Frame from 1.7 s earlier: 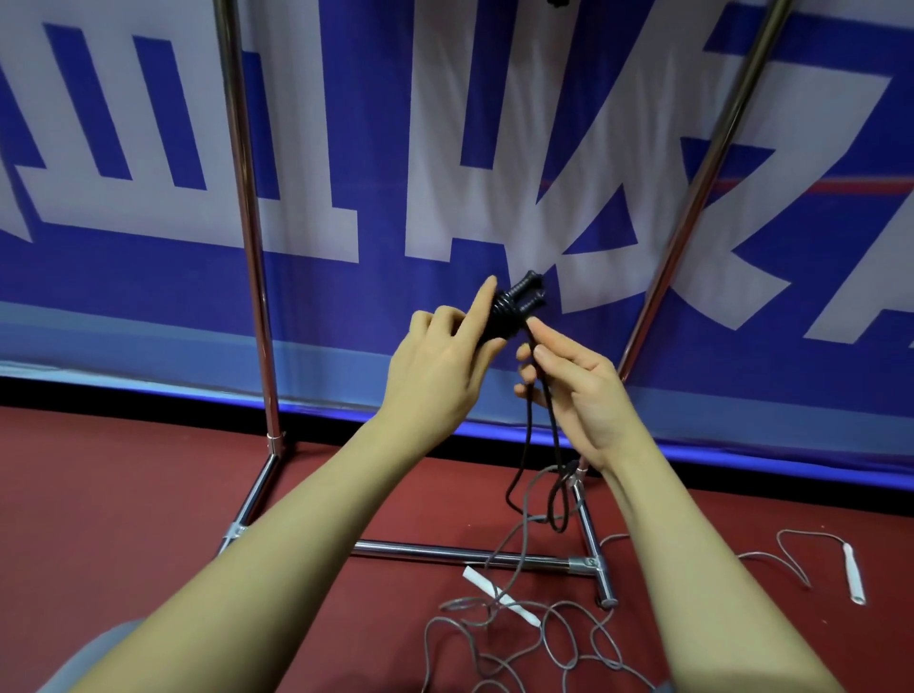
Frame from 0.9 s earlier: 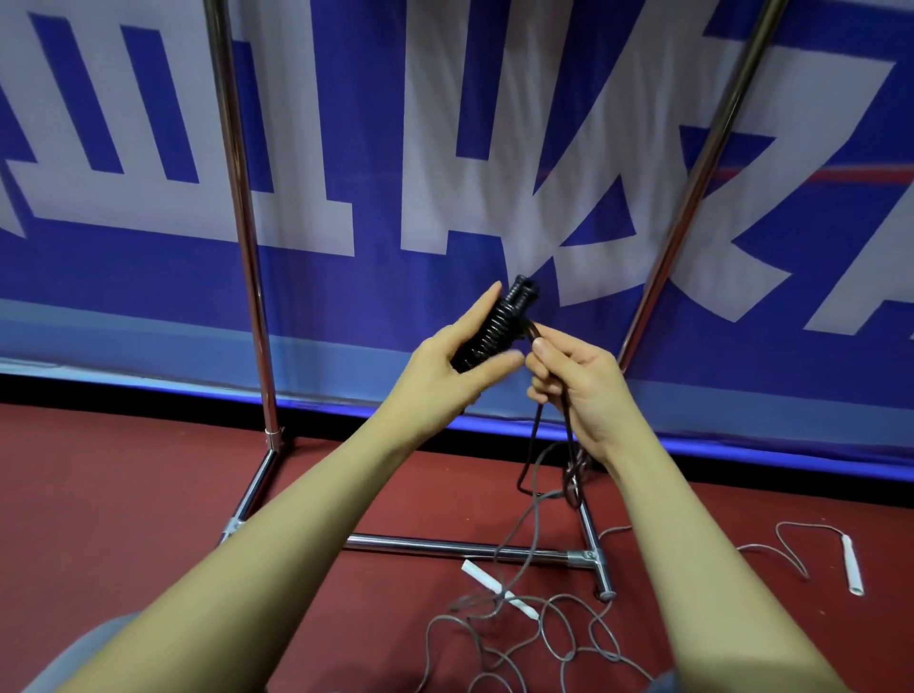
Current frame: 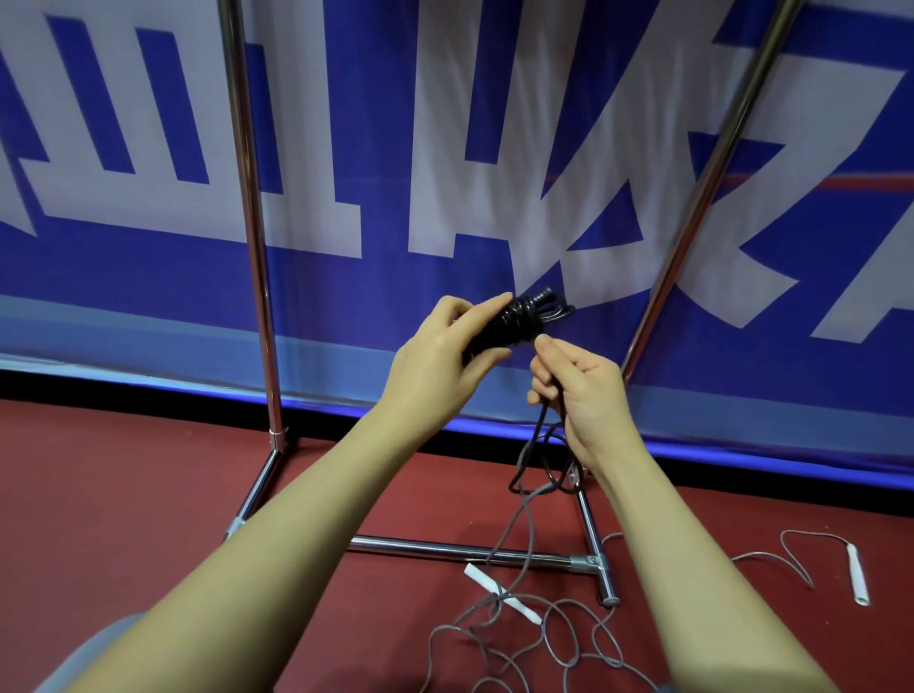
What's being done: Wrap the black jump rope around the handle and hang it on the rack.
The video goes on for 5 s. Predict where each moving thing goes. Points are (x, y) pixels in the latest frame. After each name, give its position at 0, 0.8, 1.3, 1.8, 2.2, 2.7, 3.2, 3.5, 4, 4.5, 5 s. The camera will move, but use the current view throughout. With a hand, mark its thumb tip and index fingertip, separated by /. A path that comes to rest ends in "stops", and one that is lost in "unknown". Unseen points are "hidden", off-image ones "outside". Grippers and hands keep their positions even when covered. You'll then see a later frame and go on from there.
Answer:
black jump rope: (504, 326) (503, 320) (507, 330) (508, 329) (516, 330) (503, 311) (503, 334) (506, 331) (518, 324) (501, 305) (500, 318)
left hand: (505, 346)/(502, 287) (499, 339)/(490, 274) (525, 357)/(502, 314) (510, 333)/(510, 312) (497, 326)/(510, 311) (506, 341)/(489, 272) (522, 360)/(505, 277) (518, 350)/(502, 280) (516, 338)/(511, 279) (514, 314)/(493, 262) (518, 333)/(493, 273)
right hand: (532, 338)/(524, 361) (530, 350)/(520, 341) (533, 346)/(540, 373) (539, 338)/(522, 339) (547, 335)/(533, 348) (531, 356)/(521, 318) (543, 344)/(530, 329) (544, 341)/(531, 321) (554, 332)/(541, 322) (538, 339)/(524, 319) (542, 346)/(523, 312)

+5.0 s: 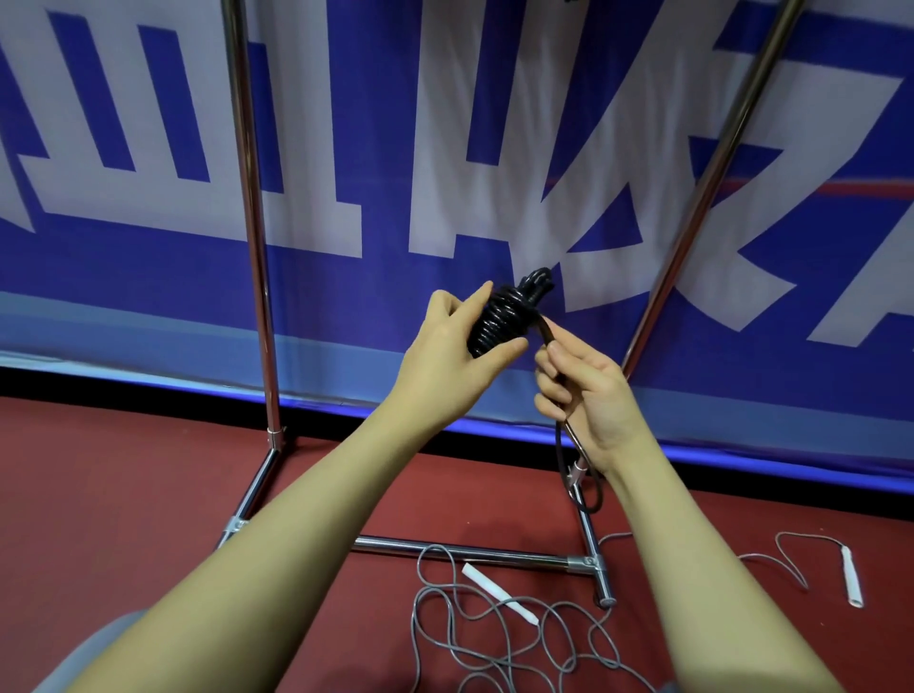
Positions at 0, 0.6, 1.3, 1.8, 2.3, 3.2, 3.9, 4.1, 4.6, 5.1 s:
black jump rope: (501, 319) (516, 327) (513, 300) (501, 307) (520, 315) (498, 336) (520, 324) (521, 323) (502, 326) (503, 328)
left hand: (519, 334)/(494, 274) (529, 352)/(511, 292) (497, 310)/(490, 246) (499, 336)/(479, 267) (522, 342)/(503, 272) (508, 353)/(494, 289) (515, 334)/(512, 281) (508, 336)/(514, 284) (510, 350)/(528, 300) (501, 339)/(503, 291)
right hand: (543, 347)/(525, 313) (542, 337)/(527, 329) (540, 349)/(528, 308) (534, 355)/(522, 317) (537, 346)/(527, 321) (538, 349)/(528, 321) (543, 340)/(531, 360) (539, 345)/(528, 323) (532, 354)/(521, 343) (539, 344)/(520, 347)

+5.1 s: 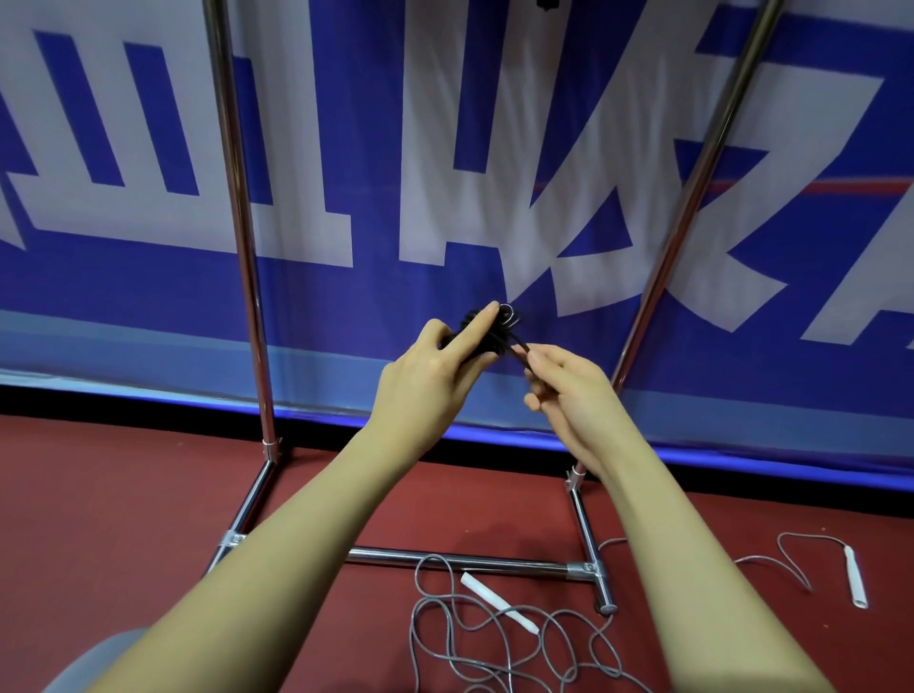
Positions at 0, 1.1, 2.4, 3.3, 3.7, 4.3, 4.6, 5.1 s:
black jump rope: (491, 336) (508, 350) (505, 337) (502, 331) (507, 340) (485, 336) (497, 329) (505, 332)
left hand: (488, 347)/(489, 299) (541, 373)/(506, 296) (511, 334)/(513, 306) (511, 336)/(494, 281) (520, 355)/(511, 286) (505, 341)/(475, 287) (510, 333)/(500, 265) (516, 342)/(512, 288)
right hand: (528, 351)/(509, 354) (541, 338)/(527, 340) (547, 342)/(544, 341) (547, 335)/(549, 335) (542, 337)/(546, 339) (533, 334)/(539, 335) (536, 333)/(546, 336) (546, 325)/(551, 305)

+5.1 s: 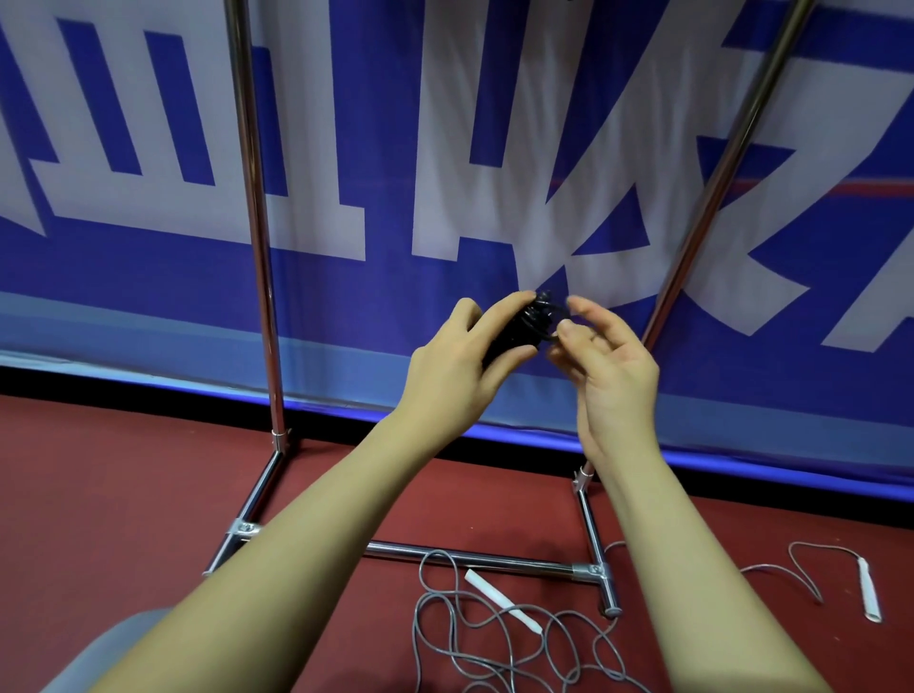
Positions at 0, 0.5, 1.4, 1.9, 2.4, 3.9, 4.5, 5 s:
black jump rope: (518, 329) (523, 338) (513, 340) (498, 339) (513, 359) (495, 343) (489, 345) (500, 355)
left hand: (530, 340)/(527, 285) (538, 354)/(540, 298) (517, 352)/(523, 298) (521, 349)/(519, 297) (512, 371)/(523, 327) (511, 350)/(511, 310) (506, 351)/(503, 314) (520, 366)/(517, 320)
right hand: (560, 323)/(567, 303) (552, 325)/(562, 309) (560, 326)/(552, 328) (560, 326)/(559, 328) (559, 331)/(560, 328) (555, 334)/(552, 327) (552, 340)/(551, 324) (542, 347)/(546, 340)

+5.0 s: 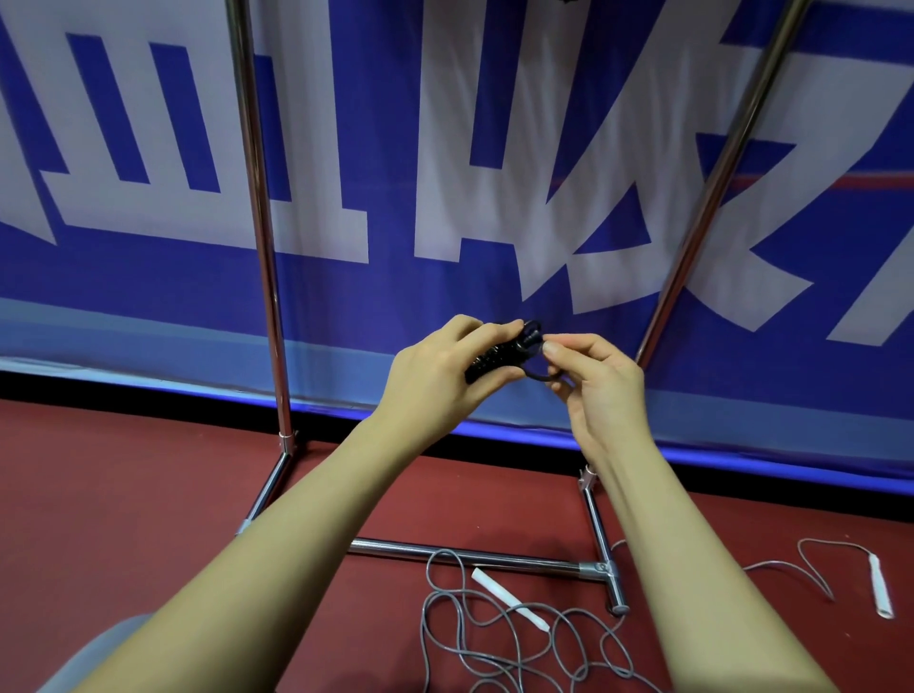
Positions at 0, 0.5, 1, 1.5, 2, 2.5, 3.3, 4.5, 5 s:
black jump rope: (501, 354) (497, 361) (500, 367) (510, 354) (516, 358) (502, 352) (512, 345) (521, 334) (520, 335)
left hand: (521, 365)/(518, 319) (515, 372)/(513, 331) (524, 379)/(520, 338) (530, 365)/(530, 319) (540, 344)/(515, 349) (528, 347)/(492, 343) (526, 341)/(524, 313) (541, 332)/(516, 280) (533, 338)/(514, 283)
right hand: (543, 346)/(547, 338) (543, 344)/(550, 335) (538, 347)/(538, 329) (546, 333)/(552, 327) (549, 330)/(556, 331) (536, 332)/(538, 331) (566, 341)/(549, 318) (555, 321)/(562, 304) (559, 310)/(560, 294)

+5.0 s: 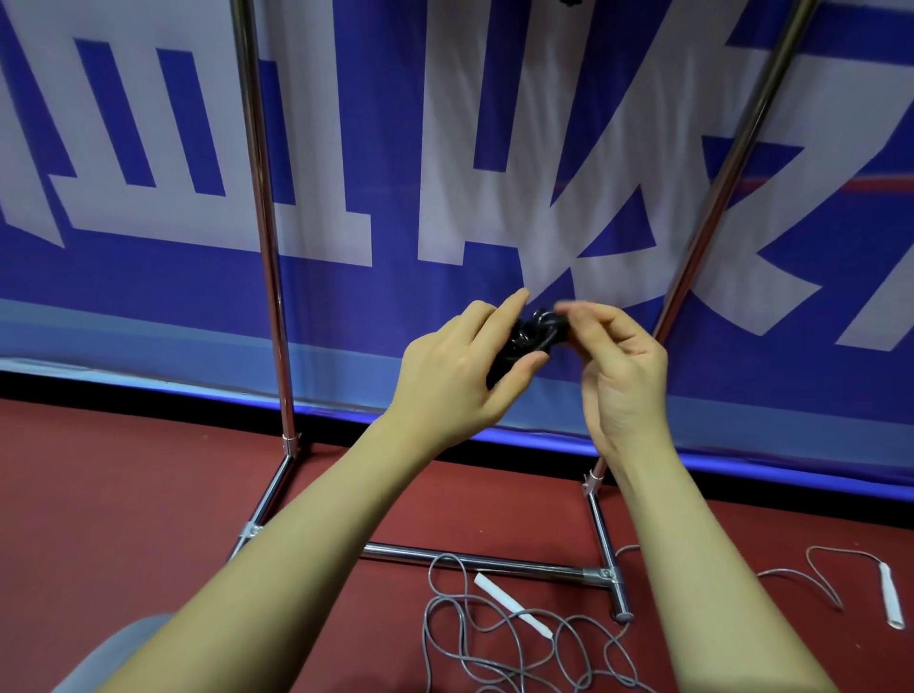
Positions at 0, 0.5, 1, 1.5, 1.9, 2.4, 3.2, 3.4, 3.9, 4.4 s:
black jump rope: (523, 340) (531, 360) (527, 355) (519, 355) (515, 350) (519, 340) (522, 336) (522, 352) (517, 372) (522, 374)
left hand: (536, 344)/(516, 288) (542, 359)/(525, 300) (536, 357)/(525, 300) (534, 357)/(523, 310) (534, 346)/(512, 286) (528, 341)/(513, 290) (527, 338)/(510, 282) (530, 353)/(509, 299) (529, 375)/(504, 327) (543, 383)/(509, 323)
right hand: (562, 315)/(563, 299) (566, 332)/(543, 331) (558, 319)/(547, 324) (554, 325)/(536, 332) (537, 326)/(543, 320) (548, 316)/(544, 305) (544, 325)/(556, 309) (554, 318)/(554, 318) (533, 350)/(534, 348) (579, 318)/(576, 319)

